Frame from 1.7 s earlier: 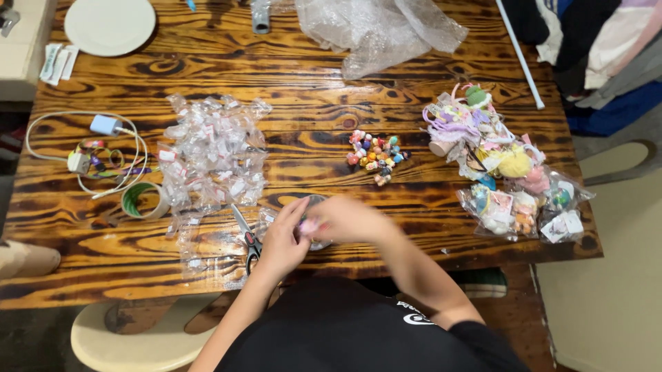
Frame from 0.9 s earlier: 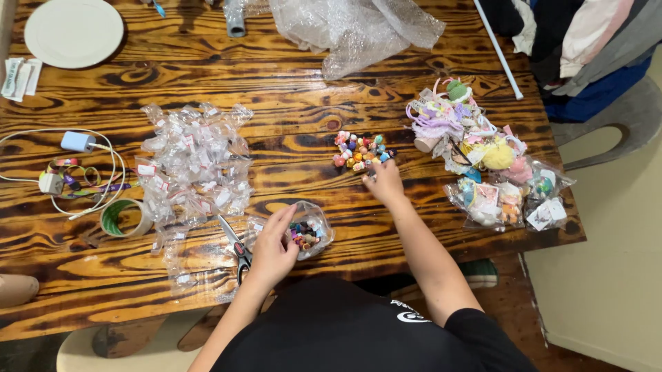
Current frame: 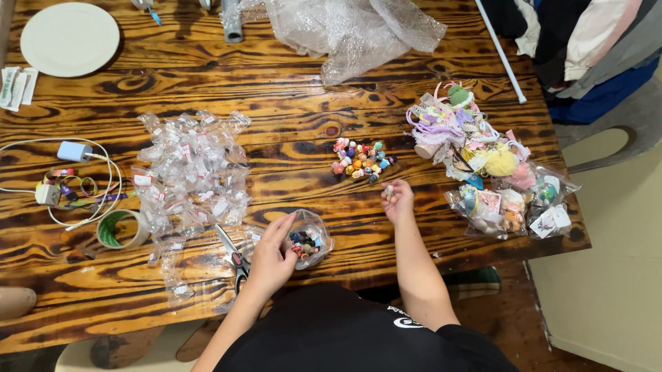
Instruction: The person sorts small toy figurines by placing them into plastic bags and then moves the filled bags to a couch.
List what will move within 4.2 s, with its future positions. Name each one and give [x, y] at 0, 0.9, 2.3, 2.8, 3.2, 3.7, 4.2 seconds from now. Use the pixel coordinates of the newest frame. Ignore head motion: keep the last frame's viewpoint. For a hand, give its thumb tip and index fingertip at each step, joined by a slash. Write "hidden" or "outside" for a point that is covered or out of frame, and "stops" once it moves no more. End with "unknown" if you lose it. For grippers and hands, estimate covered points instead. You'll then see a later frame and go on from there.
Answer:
right hand: [396, 184]/[394, 181] [380, 165]/[379, 165] [338, 177]/[335, 170] [356, 193]/[364, 184] [373, 160]/[365, 161] [348, 177]/[355, 171] [344, 168]/[357, 166]

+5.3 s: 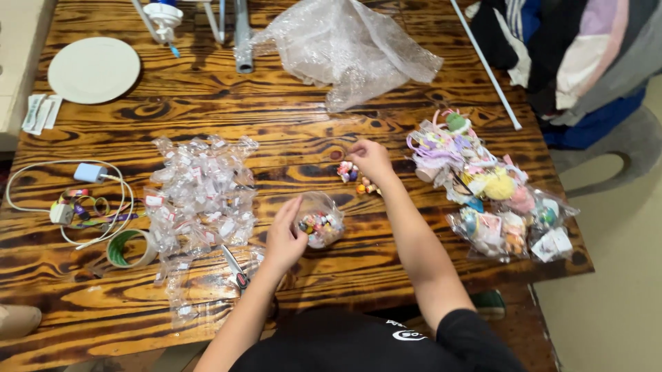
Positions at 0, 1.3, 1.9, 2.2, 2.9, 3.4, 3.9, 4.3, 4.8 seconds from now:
clear zip bag with white label: [319, 220] [318, 210] [317, 210] [319, 214] [321, 206] [322, 209] [322, 208] [326, 212] [319, 216]
left hand: [298, 231]/[300, 194] [297, 226]/[303, 188] [300, 224]/[303, 189] [305, 221]/[305, 184] [304, 219]/[306, 184] [305, 221]/[308, 184] [304, 221]/[308, 186] [307, 223]/[311, 187] [302, 224]/[301, 188]
right hand: [345, 160]/[342, 157] [349, 152]/[352, 154] [352, 153]/[347, 156] [311, 199]/[313, 196] [352, 175]/[353, 171] [351, 168]/[360, 159] [379, 141]/[378, 148] [352, 162]/[356, 163] [319, 204]/[312, 193]

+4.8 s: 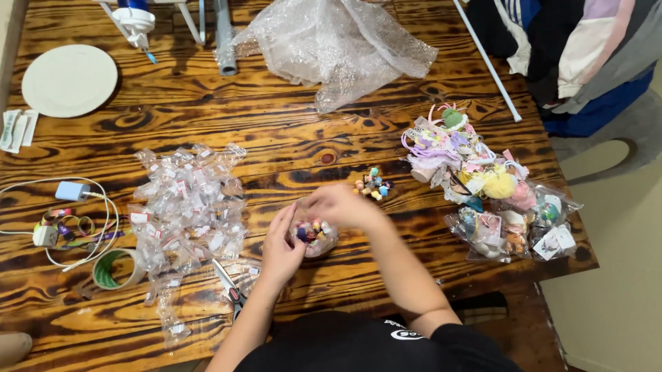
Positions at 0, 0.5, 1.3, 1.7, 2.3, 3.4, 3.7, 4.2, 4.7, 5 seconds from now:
small green figurine: [373, 172] [373, 172] [373, 172] [373, 172] [373, 172] [374, 172] [374, 172] [400, 165] hidden hidden
right hand: [315, 218]/[307, 205] [355, 199]/[352, 191] [357, 177]/[360, 179] [373, 174]/[381, 177] [327, 226]/[331, 222] [365, 161]/[363, 155] [374, 170]/[382, 165] [391, 154]/[388, 157] [368, 170]/[376, 168] [302, 233]/[296, 220]

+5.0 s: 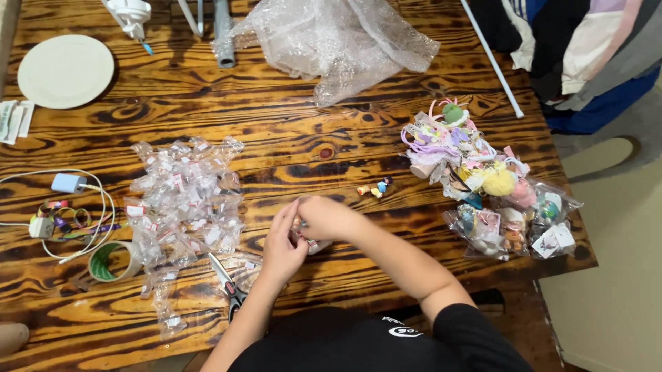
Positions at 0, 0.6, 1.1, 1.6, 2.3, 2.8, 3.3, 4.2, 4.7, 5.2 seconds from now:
clear zip bag with white label: [313, 236] [315, 225] [316, 226] [316, 226] [316, 230] [312, 237] [313, 233] [312, 252] [313, 255] [311, 262]
left hand: [300, 239]/[297, 199] [298, 239]/[297, 201] [297, 239]/[299, 201] [297, 239]/[300, 201] [297, 242]/[299, 204] [298, 243]/[296, 206] [290, 234]/[292, 209] [285, 247]/[283, 242] [285, 243]/[284, 222] [285, 246]/[285, 227]
right hand: [300, 231]/[294, 217] [363, 190]/[359, 185] [375, 196]/[374, 188] [373, 191]/[385, 184] [367, 172]/[365, 166] [295, 219]/[300, 224] [339, 241]/[339, 236] [354, 234]/[354, 229] [341, 238]/[339, 218] [293, 248]/[293, 245]

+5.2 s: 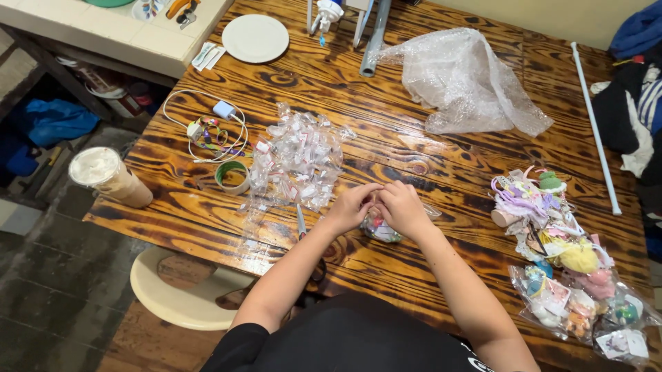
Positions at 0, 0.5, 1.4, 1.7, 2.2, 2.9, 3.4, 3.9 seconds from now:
left hand: [371, 203]/[380, 185] [371, 202]/[375, 190] [375, 208]/[370, 205] [375, 207]/[369, 206] [365, 201]/[362, 200] [374, 199]/[366, 197] [374, 193]/[369, 193] [390, 206]/[389, 211]
right hand: [379, 206]/[381, 203] [379, 206]/[379, 201] [394, 208]/[396, 206] [411, 209]/[412, 207] [420, 207]/[421, 204] [443, 209]/[445, 207] [437, 213]/[440, 209] [415, 207]/[410, 205]

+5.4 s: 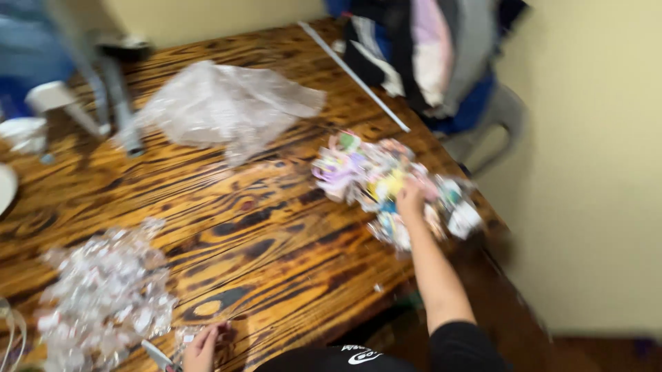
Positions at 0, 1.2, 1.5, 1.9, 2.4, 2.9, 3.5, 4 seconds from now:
left hand: [218, 320]/[228, 314] outside outside outside outside outside outside [494, 371]/outside
right hand: [402, 186]/[402, 175] outside outside outside outside outside outside outside

